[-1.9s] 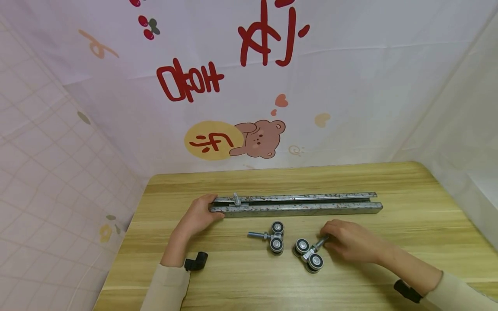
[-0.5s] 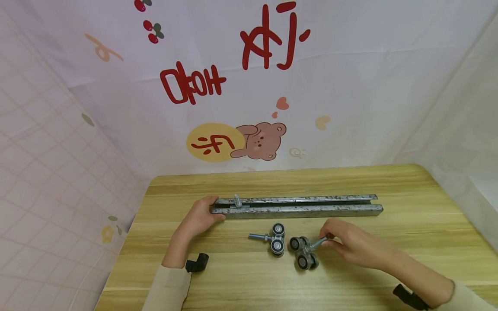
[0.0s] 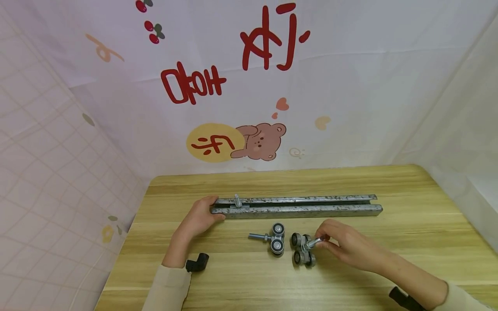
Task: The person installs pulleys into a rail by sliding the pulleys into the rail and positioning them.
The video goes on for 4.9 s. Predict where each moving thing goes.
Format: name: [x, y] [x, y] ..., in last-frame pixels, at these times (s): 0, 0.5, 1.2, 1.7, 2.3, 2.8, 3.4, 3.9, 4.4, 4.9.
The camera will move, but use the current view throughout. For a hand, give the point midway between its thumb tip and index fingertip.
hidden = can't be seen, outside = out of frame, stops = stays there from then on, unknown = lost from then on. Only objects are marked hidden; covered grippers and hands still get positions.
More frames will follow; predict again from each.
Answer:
metal four-wheel pulley with bolt: [304, 248] [307, 246] [314, 245] [321, 243] [329, 241] [334, 239] [343, 237] [348, 235] [355, 233] [364, 231]
right hand: [318, 247] [317, 245] [322, 240] [329, 239] [336, 238] [342, 237] [353, 233] [359, 229] [367, 229] [377, 225]

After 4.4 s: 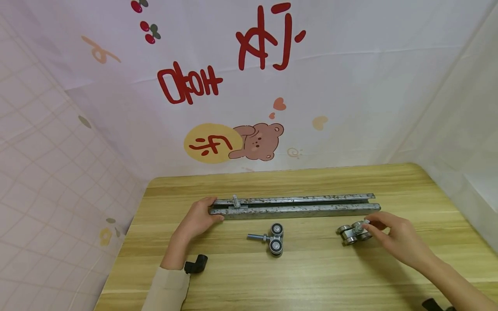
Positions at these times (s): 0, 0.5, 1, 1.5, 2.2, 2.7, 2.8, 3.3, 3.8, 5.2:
metal four-wheel pulley with bolt: [354, 232] [362, 230] [372, 228] [379, 225] [389, 222] [396, 219] [397, 218] [398, 212] [394, 207] [387, 203]
right hand: [365, 227] [376, 224] [386, 219] [394, 217] [405, 212] [413, 208] [414, 208] [414, 201] [408, 195] [398, 193]

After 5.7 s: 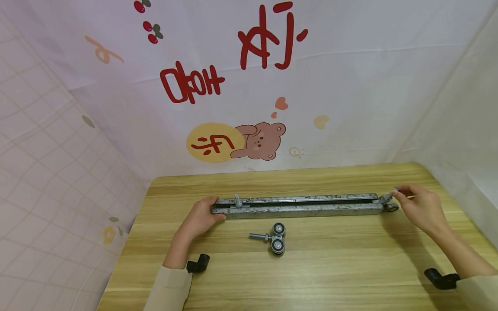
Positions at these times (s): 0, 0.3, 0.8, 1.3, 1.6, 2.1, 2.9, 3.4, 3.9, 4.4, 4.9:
metal four-wheel pulley with bolt: [385, 202] [382, 201] [376, 201] [372, 200] [369, 200] [364, 200] [354, 200] [348, 201] [343, 200] [339, 201] [333, 201]
right hand: [397, 192] [393, 192] [386, 192] [381, 193] [378, 193] [373, 193] [361, 195] [355, 195] [349, 194] [344, 196] [339, 196]

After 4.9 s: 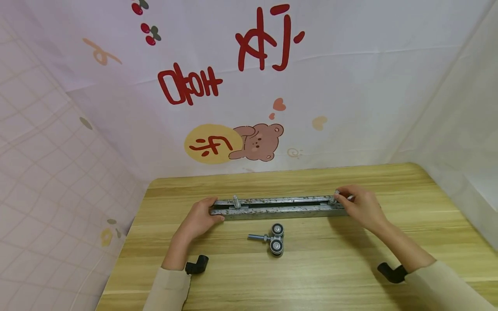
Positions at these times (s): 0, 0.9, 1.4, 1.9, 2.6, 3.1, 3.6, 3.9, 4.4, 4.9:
metal four-wheel pulley with bolt: [331, 201] [325, 202] [321, 202] [315, 201] [307, 201] [302, 201] [297, 202] stops
right hand: [337, 196] [329, 196] [325, 196] [318, 196] [309, 197] [305, 197] [300, 197] [298, 198] stops

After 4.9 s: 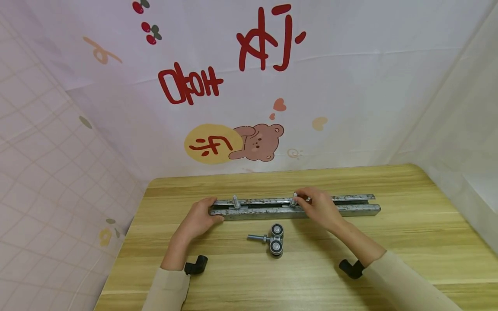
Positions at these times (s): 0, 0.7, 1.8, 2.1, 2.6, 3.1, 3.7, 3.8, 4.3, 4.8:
metal four-wheel pulley with bolt: [273, 239] [273, 239] [273, 239] [273, 239] [277, 231] [278, 231] [280, 240] [280, 241] [282, 250] [290, 241]
right hand: [295, 198] [294, 198] [258, 226] [245, 240] [251, 242] [252, 240] [258, 237] [259, 236] [269, 234] [289, 231]

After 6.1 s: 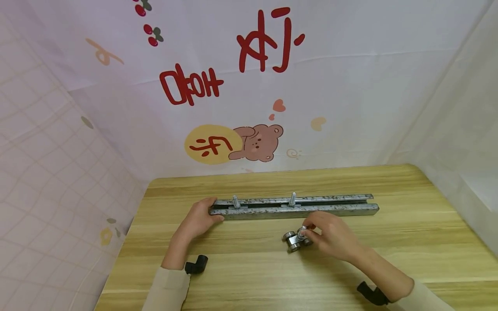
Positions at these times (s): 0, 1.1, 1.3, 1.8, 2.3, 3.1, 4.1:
metal four-wheel pulley with bolt: [297, 239] [324, 234] [328, 233] [337, 231] [345, 229] [359, 227] [378, 225]
right hand: [302, 233] [331, 228] [336, 227] [346, 226] [355, 224] [371, 221] [392, 217]

